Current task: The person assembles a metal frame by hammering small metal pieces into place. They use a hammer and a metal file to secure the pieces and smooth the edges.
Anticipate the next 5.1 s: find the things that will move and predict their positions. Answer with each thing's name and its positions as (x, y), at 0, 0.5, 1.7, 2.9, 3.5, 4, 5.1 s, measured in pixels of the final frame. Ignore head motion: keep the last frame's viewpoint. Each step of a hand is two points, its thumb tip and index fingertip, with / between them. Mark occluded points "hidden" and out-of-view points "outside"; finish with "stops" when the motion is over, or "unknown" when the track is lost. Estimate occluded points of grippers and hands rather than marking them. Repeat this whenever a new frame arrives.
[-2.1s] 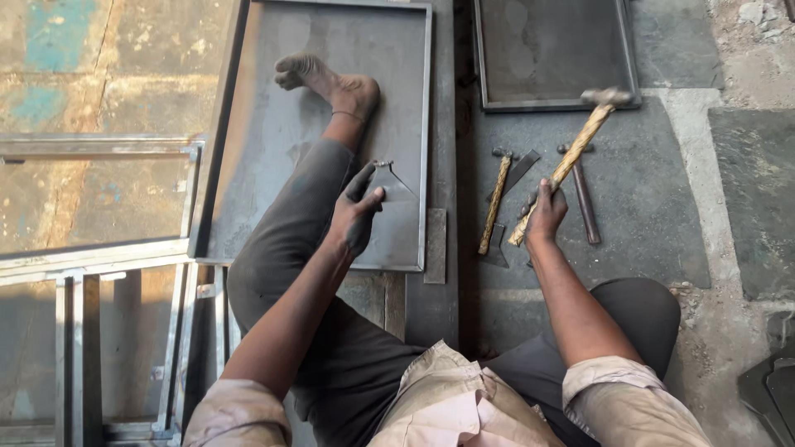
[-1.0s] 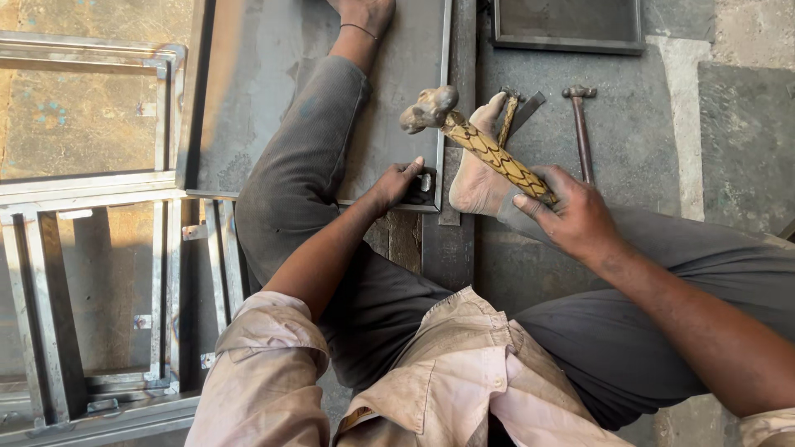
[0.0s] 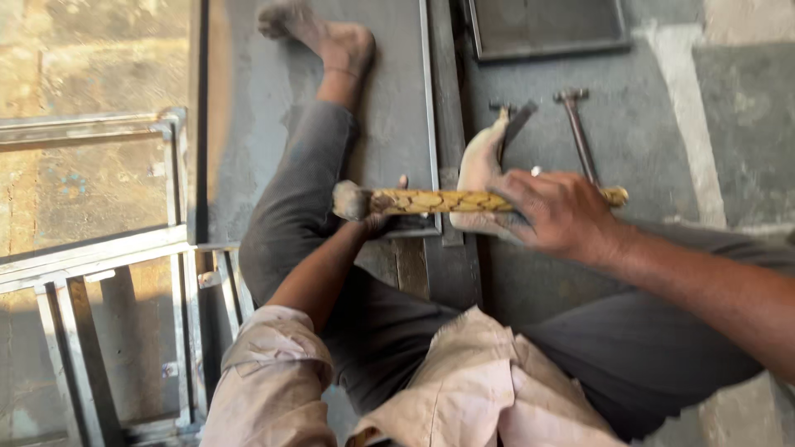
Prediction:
large ball-peen hammer with yellow patterned handle: (466, 201) (503, 172) (431, 115) outside (466, 158) (422, 108) (371, 35)
small flared metal block: (405, 200) (401, 204) (377, 56) (369, 82) (407, 122) hidden hidden
left hand: (403, 185)/(414, 198) (414, 203)/(407, 208) (391, 66)/(384, 71) (385, 70)/(381, 72) (396, 105)/(405, 118) (407, 142)/(416, 149) (387, 80)/(368, 67)
right hand: (500, 227)/(498, 195) (501, 209)/(520, 187) (456, 199)/(464, 195) (421, 72)/(413, 31) (419, 211)/(435, 216) (417, 143)/(422, 130) (410, 201)/(426, 160)

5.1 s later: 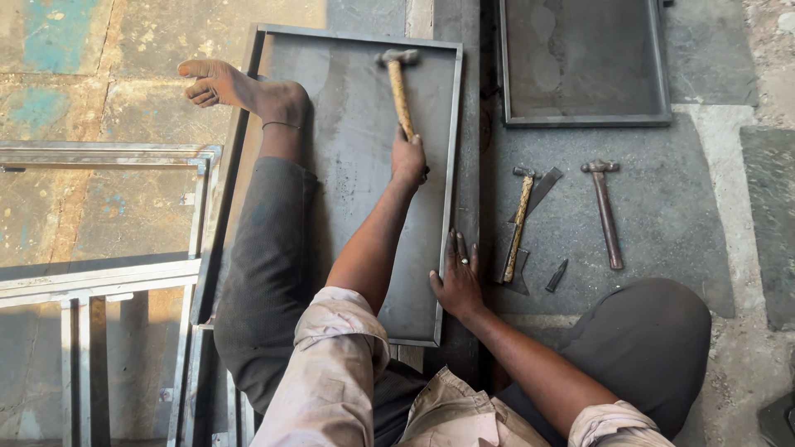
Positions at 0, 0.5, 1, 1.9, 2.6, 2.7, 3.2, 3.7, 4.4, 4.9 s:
large ball-peen hammer with yellow patterned handle: (402, 112) (390, 195) (390, 272) (589, 224) (555, 218) stops
flat metal file: (538, 194) (538, 194) (538, 194) (538, 194) (559, 86) (530, 30) (510, 6) (497, 31) (504, 9) (526, 23)
left hand: (420, 135)/(400, 117) (406, 209)/(387, 191) (414, 277)/(402, 261) (422, 188)/(405, 166) (405, 192)/(393, 165) (404, 194)/(392, 168) (403, 199)/(396, 172) stops
right hand: (432, 268)/(454, 228) (432, 258)/(456, 220) (471, 217)/(470, 204) (552, 203)/(570, 197) (552, 89)/(567, 81) (524, 51)/(530, 45) (469, 28)/(481, 27) (454, 58)/(485, 61) (462, 30)/(489, 40) (469, 38)/(495, 49)

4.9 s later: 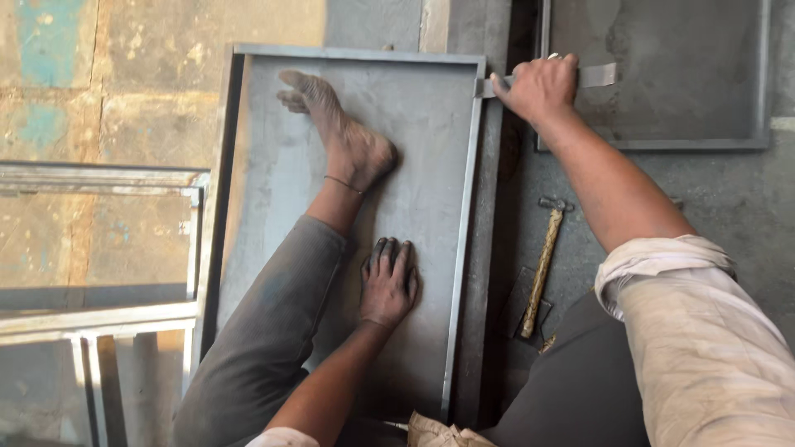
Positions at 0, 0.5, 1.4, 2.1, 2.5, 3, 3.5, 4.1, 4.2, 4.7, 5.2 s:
flat metal file: (545, 82) (531, 102) (521, 146) (503, 154) (492, 202) (493, 205) (497, 226) (491, 249) (501, 222) (496, 273) (495, 248)
left hand: (407, 269)/(399, 239) (407, 269)/(398, 238) (398, 269)/(399, 238) (393, 269)/(396, 239) (398, 279)/(393, 253) (450, 195)/(436, 193) (451, 211)/(433, 204) (449, 231)/(433, 225) (452, 233)/(434, 226) (453, 252)/(437, 248) (455, 265)/(437, 258)
right hand: (481, 71)/(514, 80) (476, 98)/(507, 104) (465, 138)/(495, 140) (465, 168)/(493, 169) (456, 193)/(485, 196) (499, 219)/(501, 192) (508, 225)/(506, 204) (507, 248)/(501, 225) (509, 250)/(503, 228) (506, 270)/(505, 247) (506, 282)/(509, 257)

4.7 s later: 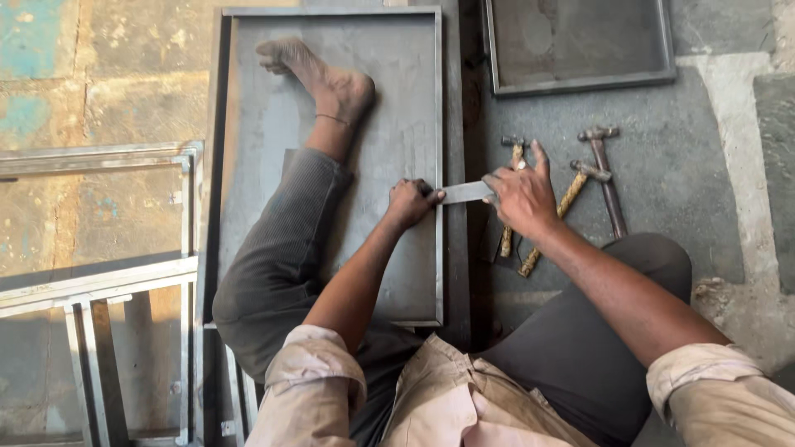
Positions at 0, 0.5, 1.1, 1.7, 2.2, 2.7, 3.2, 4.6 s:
flat metal file: (482, 190) (479, 166) (489, 193) (486, 205) (499, 263) (492, 261) (489, 262) (554, 174)
large rectangular sheet-metal tray: (328, 164) (328, 164) (328, 164) (328, 164) (328, 164) (328, 164) (328, 164) (422, 134)
left hand: (442, 176)/(426, 177) (444, 189)/(427, 187) (446, 202)/(430, 194) (451, 225)/(436, 218) (454, 247)/(439, 241) (452, 266)/(437, 259) (447, 254)/(433, 257) (449, 201)/(434, 186)
right hand: (491, 185)/(490, 164) (491, 197)/(493, 174) (495, 211)/(495, 190) (500, 235)/(502, 213) (500, 257)/(501, 237) (498, 278)/(499, 257) (493, 271)/(494, 253) (540, 144)/(543, 147)

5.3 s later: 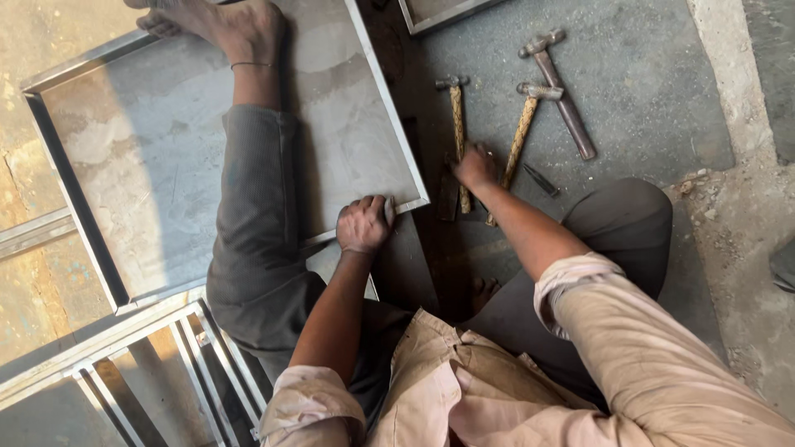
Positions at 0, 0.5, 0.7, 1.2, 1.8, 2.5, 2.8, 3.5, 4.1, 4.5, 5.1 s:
small ball-peen hammer with yellow handle: (460, 139) (499, 190) (524, 240) (492, 245) (489, 259) (523, 236) (495, 237) (518, 225) (469, 216) (497, 186) (445, 182)
large rectangular sheet-metal tray: (226, 134) (276, 146) (321, 147) (337, 136) (332, 122) (315, 120) (303, 116) (288, 120) (268, 123) (224, 151) (183, 147)
left hand: (393, 200)/(386, 200) (413, 213)/(393, 204) (411, 209)/(396, 201) (402, 210)/(397, 202) (398, 212)/(402, 205) (396, 215)/(400, 209) (393, 219)/(398, 213) (392, 225)/(399, 216) (389, 228)/(396, 219) (383, 232)/(388, 222) (387, 235)/(390, 227)
right hand: (455, 156)/(474, 144) (495, 215)/(491, 218) (521, 250)/(510, 265) (510, 259)/(505, 276) (498, 262)/(498, 279) (506, 247)/(503, 262) (499, 249)/(496, 266) (499, 232)/(494, 251) (479, 224)/(478, 244) (474, 201)/(469, 219) (454, 193)/(453, 213)

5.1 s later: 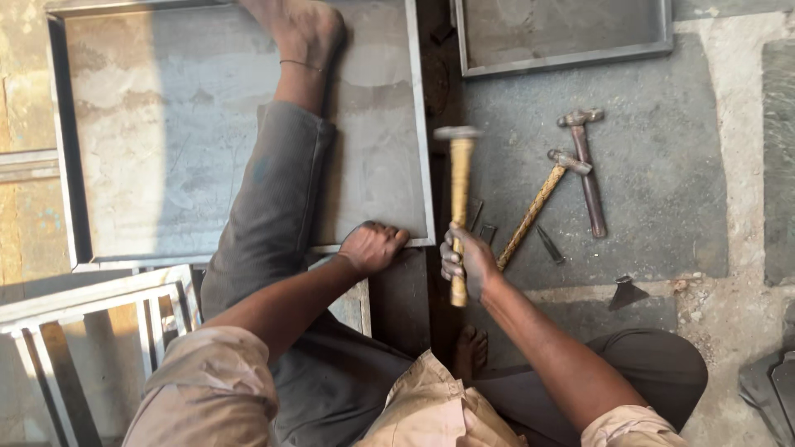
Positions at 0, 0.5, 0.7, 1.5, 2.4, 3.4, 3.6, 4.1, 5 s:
small ball-peen hammer with yellow handle: (460, 214) (454, 204) (474, 192) (452, 229) (478, 282) (482, 275) (480, 267) (475, 264) (473, 304)
large rectangular sheet-metal tray: (244, 124) (237, 131) (243, 128) (235, 133) (229, 145) (268, 115) (274, 120) (272, 139) (277, 137)
right hand: (465, 226)/(462, 244) (463, 210)/(458, 228) (464, 205)/(458, 222) (461, 235)/(457, 253) (470, 288)/(465, 305) (477, 279)/(473, 299) (479, 273)/(474, 293) (471, 270)/(469, 290) (471, 306)/(468, 327)

